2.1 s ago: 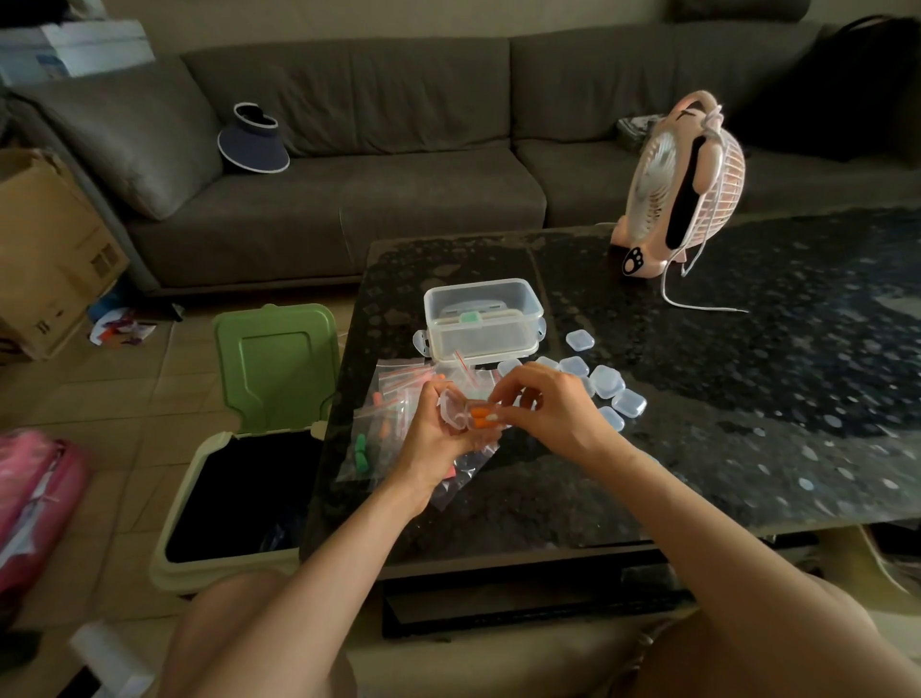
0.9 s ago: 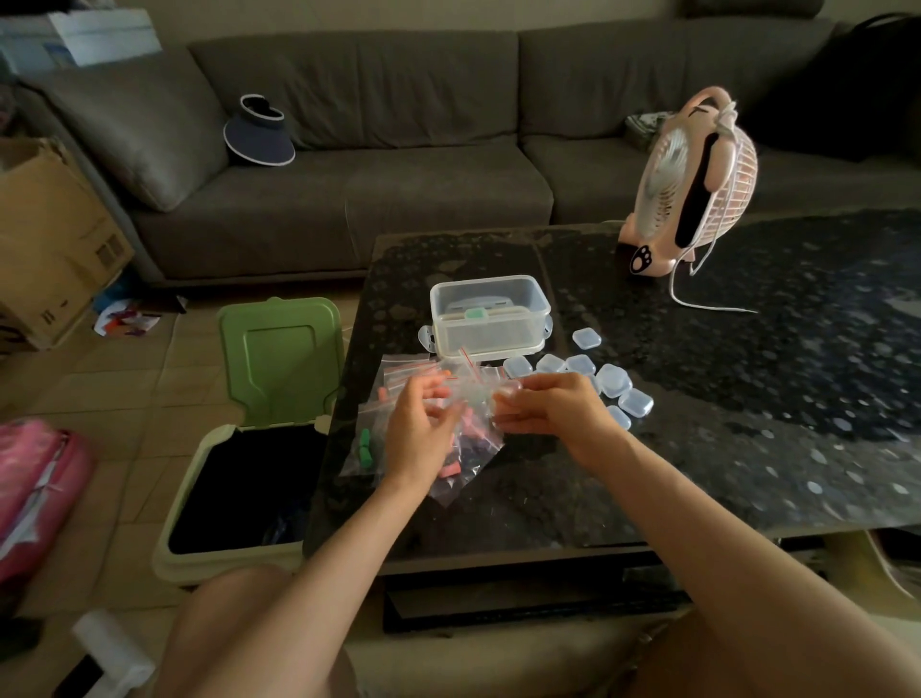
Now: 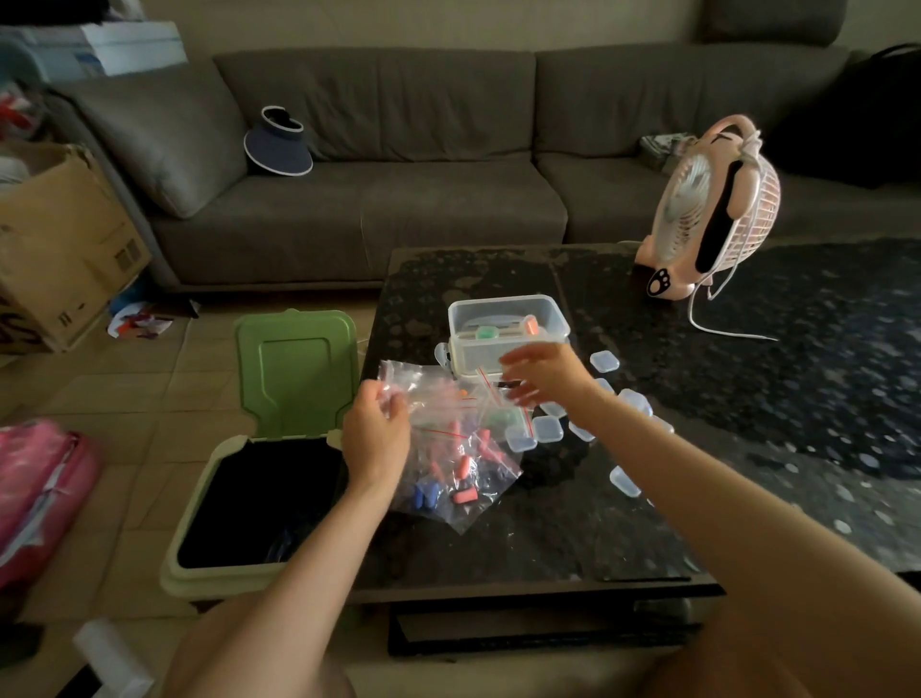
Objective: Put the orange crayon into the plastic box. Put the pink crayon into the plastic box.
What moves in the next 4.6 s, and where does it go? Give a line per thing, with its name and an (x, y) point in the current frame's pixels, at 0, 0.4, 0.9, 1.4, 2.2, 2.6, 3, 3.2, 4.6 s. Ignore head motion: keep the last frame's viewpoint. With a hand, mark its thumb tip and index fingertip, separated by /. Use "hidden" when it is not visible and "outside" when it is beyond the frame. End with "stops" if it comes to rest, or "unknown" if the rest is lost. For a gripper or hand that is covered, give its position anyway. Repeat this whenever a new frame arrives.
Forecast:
clear zip bag: (414, 394) (299, 398) hidden hidden hidden hidden hidden hidden hidden
clear zip bag: (475, 489) (475, 489) (475, 484) (489, 480) (490, 490) (488, 501) (521, 512) (512, 522) (532, 483)
short pink crayon: (465, 496) (465, 496) (466, 497) (481, 489) (490, 498) (491, 515) (529, 522) (517, 549) (557, 473)
short pink crayon: hidden hidden hidden hidden (505, 494) (500, 516) (545, 526) (529, 550) (568, 471)
left hand: (397, 393)/(395, 393) (282, 410)/(280, 407) (279, 444)/(273, 447) (508, 446)/(502, 425) (527, 463)/(502, 447) (522, 461)/(508, 436) (526, 442)/(514, 464) (517, 435)/(516, 458) (502, 477)/(507, 492)
right hand: (508, 375)/(503, 366) (478, 449)/(476, 423) (499, 455)/(495, 446) (520, 463)/(514, 453) (515, 469)/(516, 455) (518, 470)/(507, 456) (529, 477)/(529, 474) (523, 486)/(531, 494) (586, 474)/(588, 469)

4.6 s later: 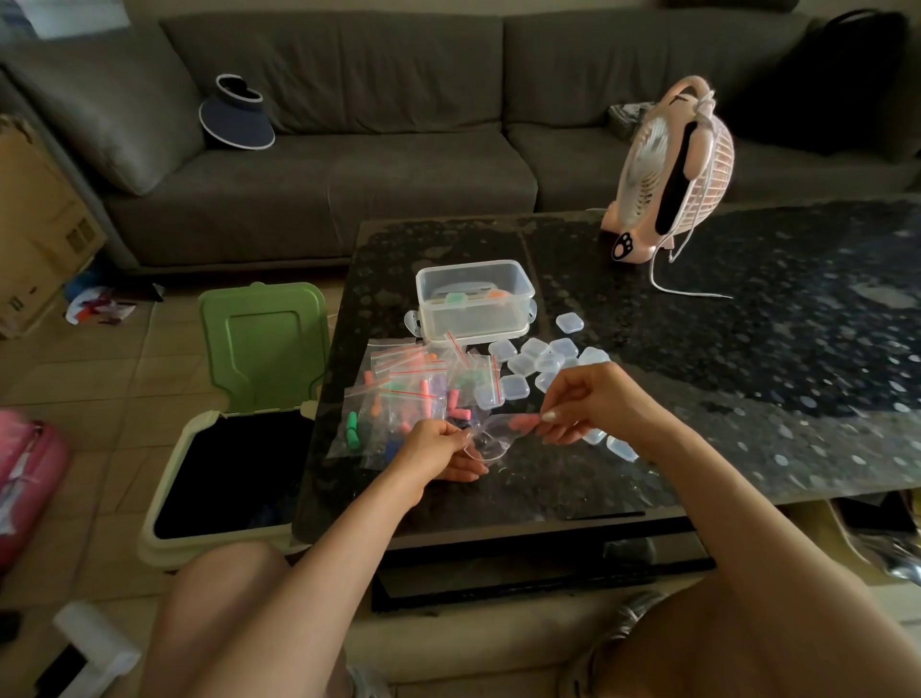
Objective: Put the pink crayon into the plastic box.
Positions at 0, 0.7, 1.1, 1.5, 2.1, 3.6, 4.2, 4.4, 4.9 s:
clear zip bag: (498, 435) (500, 423) (498, 423) (497, 420) (487, 412) hidden hidden hidden (439, 461)
short pink crayon: (521, 423) (494, 446) (494, 446) (495, 448) hidden (473, 449) stops
short pink crayon: (531, 420) (527, 404) (517, 404) (502, 452) stops
small clear plastic case: hidden hidden hidden hidden (551, 382) (477, 393) (468, 402) (470, 404) (444, 388)
left hand: (470, 432)/(475, 446) (471, 429)/(476, 442) (472, 427)/(479, 444) (477, 425)/(482, 443) (467, 414)/(478, 427) (497, 420)/(470, 386) (496, 413)/(467, 396) (495, 414)/(468, 396) (476, 405)/(435, 373)
right hand: (547, 423)/(549, 418) (533, 405)/(534, 388) (537, 399)/(540, 399) (526, 400)/(520, 392) (525, 440)/(528, 426) (477, 414)/(475, 382) (473, 406)/(468, 389) (477, 408)/(470, 393) (496, 443)/(506, 430)

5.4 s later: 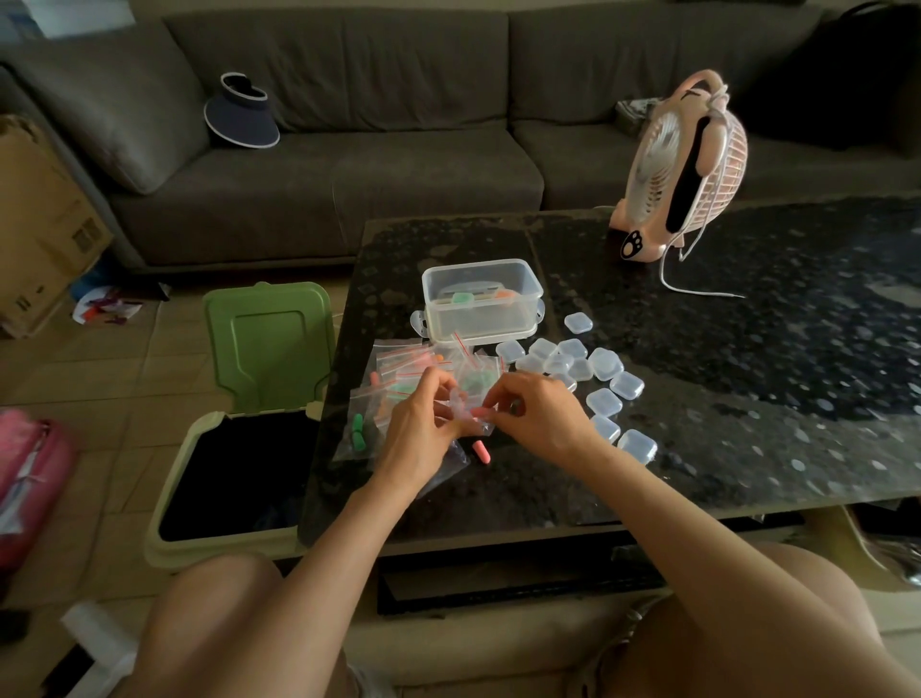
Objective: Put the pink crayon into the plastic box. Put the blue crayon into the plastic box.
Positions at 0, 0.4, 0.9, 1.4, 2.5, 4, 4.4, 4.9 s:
short pink crayon: (481, 452) (482, 453) (483, 408) (481, 414) (483, 274) hidden hidden hidden
short pink crayon: (481, 413) (459, 407) (473, 426) (481, 422) (482, 281) hidden hidden hidden
small clear plastic case: (466, 410) (452, 398) (469, 418) (478, 415) (484, 277) (481, 298) stops
small clear plastic case: hidden hidden hidden hidden hidden (540, 363) (486, 389) (528, 429)
left hand: (481, 417)/(457, 392) (467, 405)/(436, 386) (492, 425)/(463, 399) (488, 419)/(467, 398) (406, 410)/(402, 405) (279, 392)/(276, 396) (477, 404)/(469, 369) (440, 429)/(387, 370)
right hand: (473, 411)/(489, 406) (477, 436)/(496, 428) (478, 402)/(492, 399) (496, 390)/(496, 386) (494, 271)/(498, 269) (563, 374)/(542, 363) (496, 370)/(501, 368) (535, 418)/(531, 405)

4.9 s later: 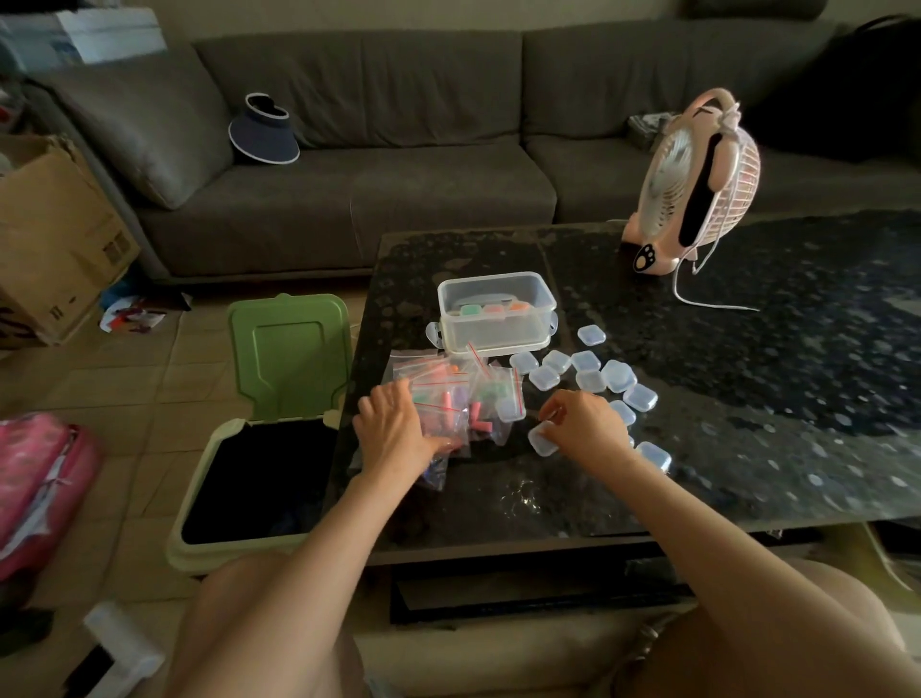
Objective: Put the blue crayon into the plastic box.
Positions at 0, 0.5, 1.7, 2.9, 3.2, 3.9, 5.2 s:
small clear plastic case: (544, 439) (576, 421) stops
clear zip bag: (435, 468) (444, 471) (491, 451) (494, 471) (496, 466) (530, 488) (537, 463)
short blue crayon: (424, 478) (430, 490) (491, 468) (490, 491) (487, 483) (528, 513) (550, 489)
short blue crayon: (437, 478) (441, 484) (502, 463) (499, 489) (494, 478) (543, 510) (559, 489)
zip bag with green crayons: (370, 446) (362, 457) (401, 476) stops
left hand: (455, 438)/(404, 380) (464, 443)/(429, 416) (489, 417)/(475, 395) (518, 432)/(502, 416) (509, 422)/(498, 421) (520, 428)/(504, 434) (500, 426)/(497, 434)
right hand: (548, 429)/(545, 416) (479, 430)/(471, 413) (512, 414)/(505, 396) (513, 443)/(508, 421) (522, 447)/(517, 419) (536, 438)/(542, 436) (551, 529)/(563, 475)

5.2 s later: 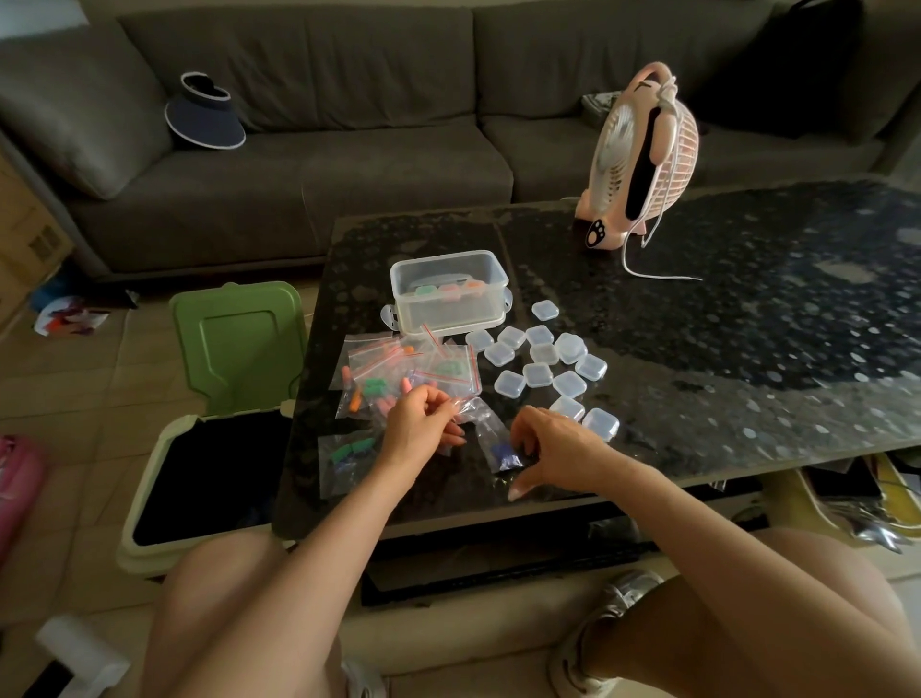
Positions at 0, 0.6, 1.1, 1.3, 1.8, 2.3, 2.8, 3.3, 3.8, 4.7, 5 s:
small clear plastic case: (509, 384) (509, 384) (509, 384) (509, 384) (509, 384) (497, 382) (494, 366) (431, 387) (431, 390) (439, 395) (439, 402)
clear zip bag: (491, 435) (493, 407) (501, 397) (499, 398) (492, 381) (423, 418) (403, 454) stops
short blue crayon: (504, 459) (508, 402) (485, 413) (479, 420) (474, 429) stops
short blue crayon: (512, 459) (517, 396) (496, 409) (490, 414) (501, 406) (501, 406) (501, 406) hidden hidden hidden hidden
left hand: (454, 402)/(451, 410) (453, 400)/(454, 409) (461, 398)/(458, 396) (461, 397)/(461, 405) (451, 373)/(451, 384) (393, 388)/(390, 388) (381, 392)/(378, 377) (455, 403)/(435, 373) (459, 401)/(440, 380) (458, 411)/(438, 387) (469, 424)/(448, 384)
right hand: (506, 497)/(517, 445) (531, 394)/(537, 391) (535, 375)/(539, 377) (530, 383)/(531, 376) (535, 335)/(527, 357) (503, 386)/(492, 371) (494, 369)/(496, 352) (444, 386)/(441, 368) (441, 387)/(436, 380) (446, 395)/(447, 381) (453, 398)/(451, 377)

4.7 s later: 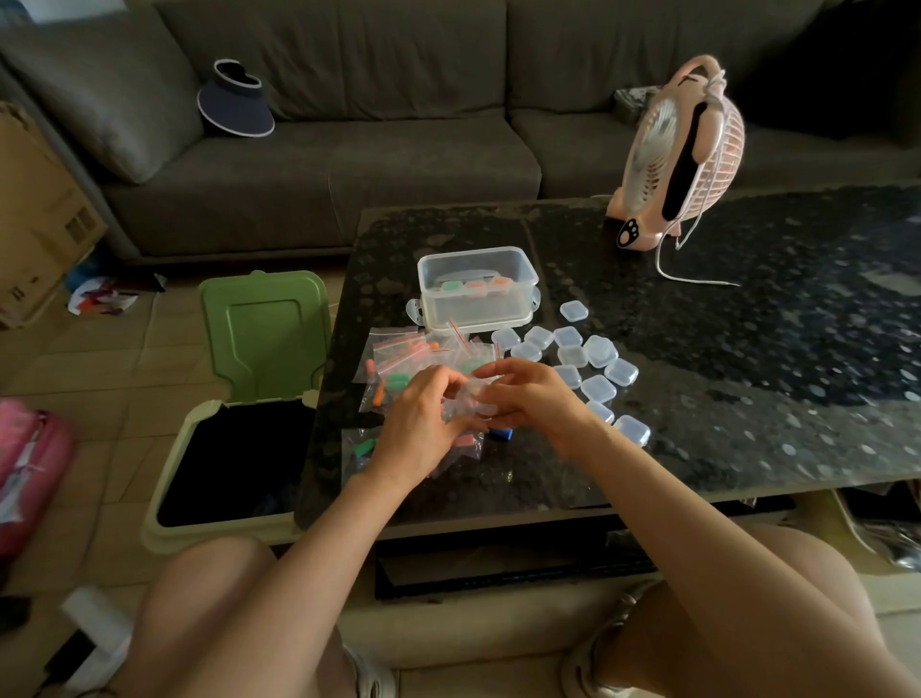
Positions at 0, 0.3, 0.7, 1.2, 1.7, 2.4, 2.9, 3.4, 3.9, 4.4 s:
small clear plastic case: (476, 397) (475, 405) (457, 392) (462, 395) (467, 394) (469, 404) (463, 399) (468, 395) (472, 404) (494, 379)
short blue crayon: (501, 433) (501, 433) (501, 433) (501, 433) (501, 433) (479, 414) (474, 404) (474, 401) (474, 410) (494, 382)
short blue crayon: hidden hidden (528, 405) (490, 378) (473, 400) (475, 401) (468, 399) (472, 395) (472, 404) (494, 376)
left hand: (485, 411)/(465, 386) (496, 425)/(476, 383) (472, 410)/(455, 376) (474, 411)/(455, 379) (473, 408)/(450, 375) (476, 418)/(458, 388) (476, 405)/(449, 378) (475, 409)/(450, 377) (475, 421)/(469, 383) (442, 400)/(421, 383)
right hand: (474, 394)/(474, 380) (480, 398)/(479, 376) (528, 395)/(528, 379) (490, 381)/(486, 373) (503, 392)/(502, 380) (478, 402)/(482, 389) (480, 397)/(486, 394) (476, 407)/(488, 385) (477, 376)/(487, 390) (493, 377)/(495, 363)

